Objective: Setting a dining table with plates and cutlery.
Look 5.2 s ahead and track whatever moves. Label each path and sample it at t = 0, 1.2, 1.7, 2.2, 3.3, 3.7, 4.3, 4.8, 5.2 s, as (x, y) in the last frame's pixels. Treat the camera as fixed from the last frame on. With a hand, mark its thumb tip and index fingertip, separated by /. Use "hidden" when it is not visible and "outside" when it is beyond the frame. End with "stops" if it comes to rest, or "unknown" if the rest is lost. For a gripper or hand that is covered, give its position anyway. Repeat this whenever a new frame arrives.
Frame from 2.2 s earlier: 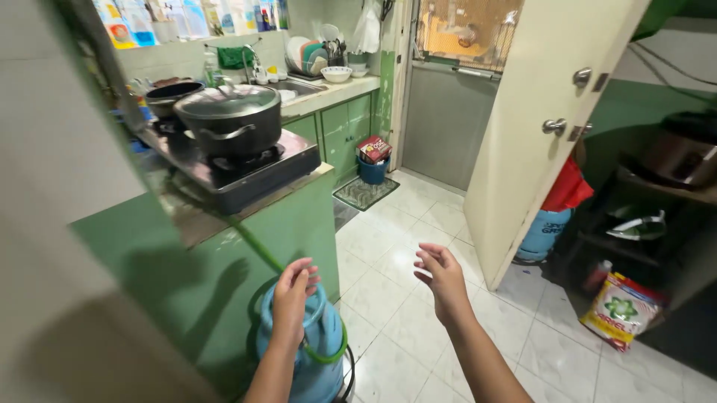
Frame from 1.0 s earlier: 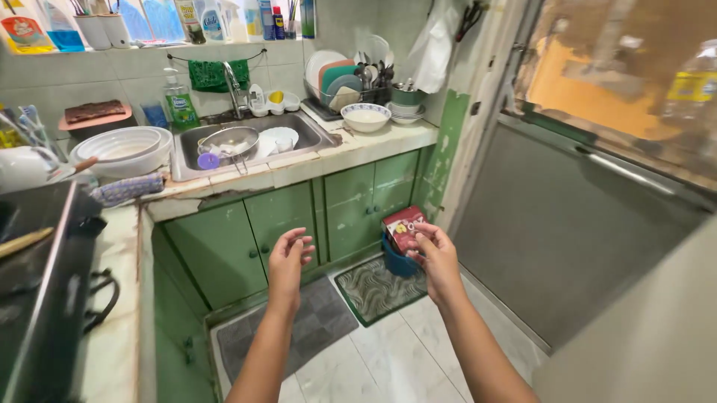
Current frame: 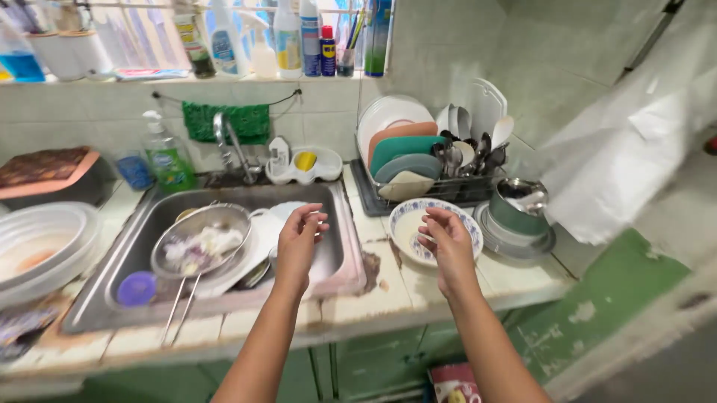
white dinner plate with gray-green rim: (397, 128) (397, 128) (396, 136) (397, 126) (379, 130) (363, 161) (219, 274) outside hidden
left hand: (313, 216)/(319, 207) (366, 117)/(367, 114) (369, 131)/(365, 128) (368, 119)/(368, 119) (327, 137)/(342, 137) (300, 156)/(321, 154) (88, 350)/(119, 302) unknown
right hand: (430, 222)/(428, 213) (411, 124)/(419, 112) (410, 126)/(416, 121) (413, 110)/(413, 112) (441, 115)/(428, 116) (412, 148)/(393, 152) (248, 202)/(229, 221) outside unknown

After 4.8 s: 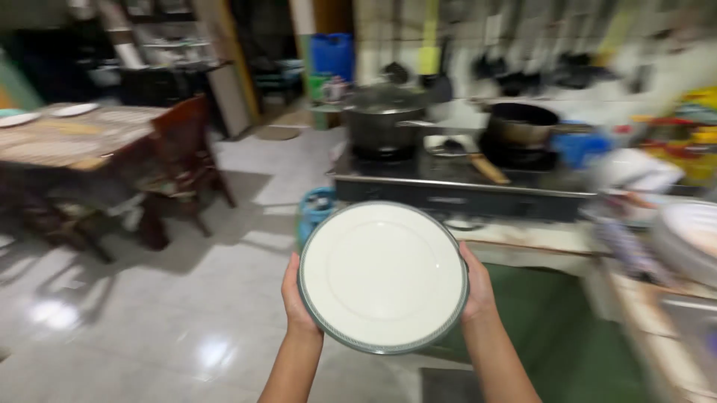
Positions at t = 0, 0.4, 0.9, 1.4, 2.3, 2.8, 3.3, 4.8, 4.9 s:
white dinner plate with gray-green rim: (383, 276) (243, 251) (165, 223) (96, 198) outside outside outside (25, 155) (26, 155)
left hand: (295, 251)/(327, 237) (151, 251)/(181, 237) (85, 238)/(104, 225) (20, 213)/(37, 204) outside outside outside (18, 150)/(25, 150) (19, 151)/(26, 151)
right hand: (461, 237)/(435, 235) (301, 211)/(286, 216) (200, 184)/(190, 192) (124, 167)/(115, 174) outside outside outside (46, 151)/(54, 151) (46, 151)/(54, 151)

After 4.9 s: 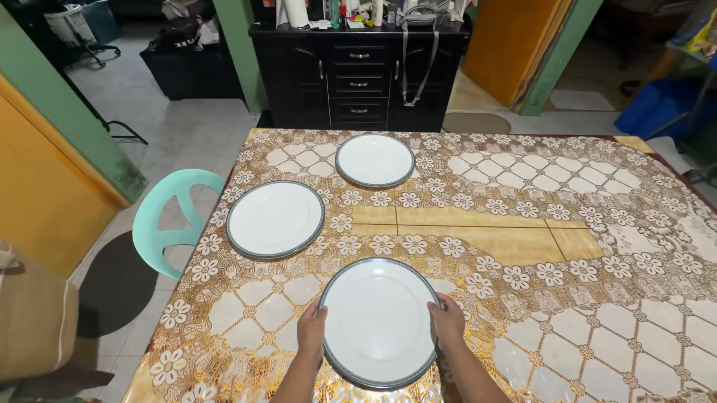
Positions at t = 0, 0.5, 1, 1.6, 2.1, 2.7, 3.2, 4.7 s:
left hand: (326, 306)/(324, 296) (327, 305)/(325, 294) (324, 292)/(322, 278) outside outside outside outside unknown
right hand: (427, 303)/(433, 294) (426, 302)/(433, 294) (415, 290)/(418, 276) outside unknown

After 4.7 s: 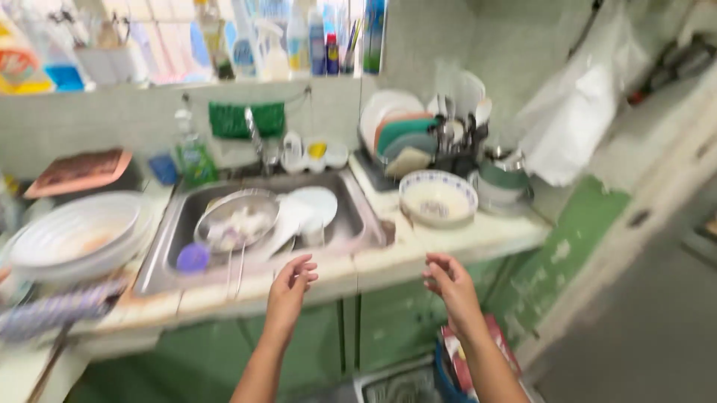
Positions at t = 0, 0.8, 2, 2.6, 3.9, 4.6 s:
white dinner plate with gray-green rim: (392, 118) (392, 118) (397, 135) (394, 104) (317, 184) outside
left hand: (305, 265)/(309, 251) (361, 111)/(363, 103) (372, 123)/(371, 123) (363, 89)/(366, 91) (265, 189)/(256, 181) outside
right hand: (434, 260)/(429, 251) (415, 103)/(416, 98) (410, 109)/(414, 109) (409, 75)/(411, 76) (347, 144)/(333, 144) outside

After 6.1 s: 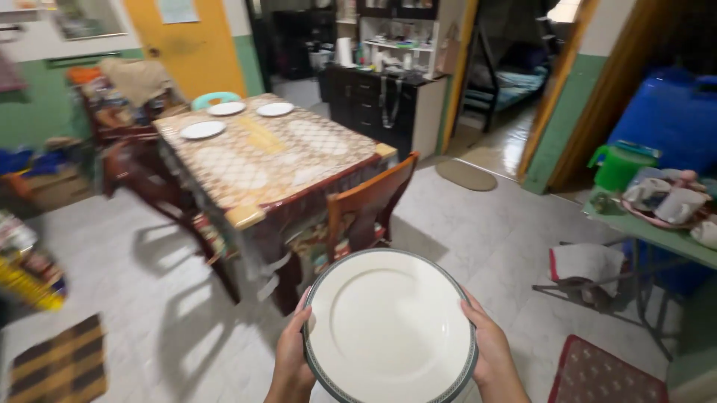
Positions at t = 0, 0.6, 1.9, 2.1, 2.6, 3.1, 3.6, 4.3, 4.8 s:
white dinner plate with gray-green rim: (389, 329) (471, 184) (396, 106) (373, 107) (329, 106) (311, 125) (311, 127) (317, 107) hidden
left hand: (306, 307)/(313, 288) (427, 161)/(428, 157) (373, 112)/(366, 112) (351, 118)/(345, 119) (319, 126)/(312, 129) (314, 153)/(308, 158) (316, 149)/(311, 156) (387, 130)/(385, 136) (471, 127)/(472, 132)
right hand: (462, 300)/(451, 284) (520, 170)/(515, 166) (409, 91)/(402, 92) (380, 95)/(373, 97) (319, 107)/(312, 108) (294, 130)/(288, 133) (295, 137)/(288, 138) (333, 122)/(331, 126) (399, 127)/(398, 129)

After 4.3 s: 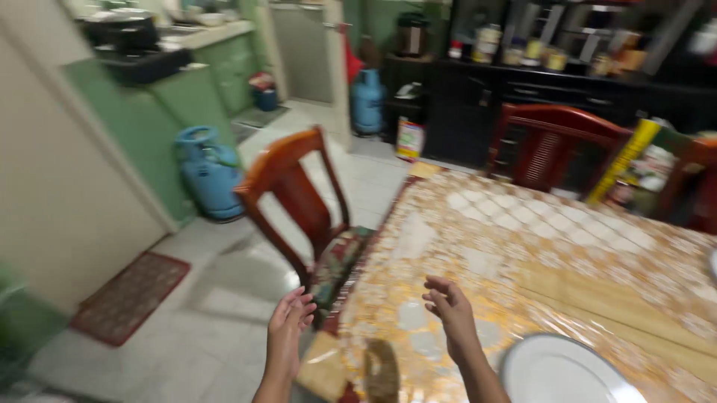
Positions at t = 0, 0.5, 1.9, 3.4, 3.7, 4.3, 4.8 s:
left hand: (298, 301)/(302, 289) (101, 283)/(112, 270) (211, 97)/(214, 96) (206, 30)/(205, 29) (195, 24)/(194, 23) outside outside
right hand: (434, 290)/(430, 278) (261, 231)/(263, 222) (261, 90)/(262, 92) (236, 21)/(234, 20) (223, 17)/(222, 16) outside outside

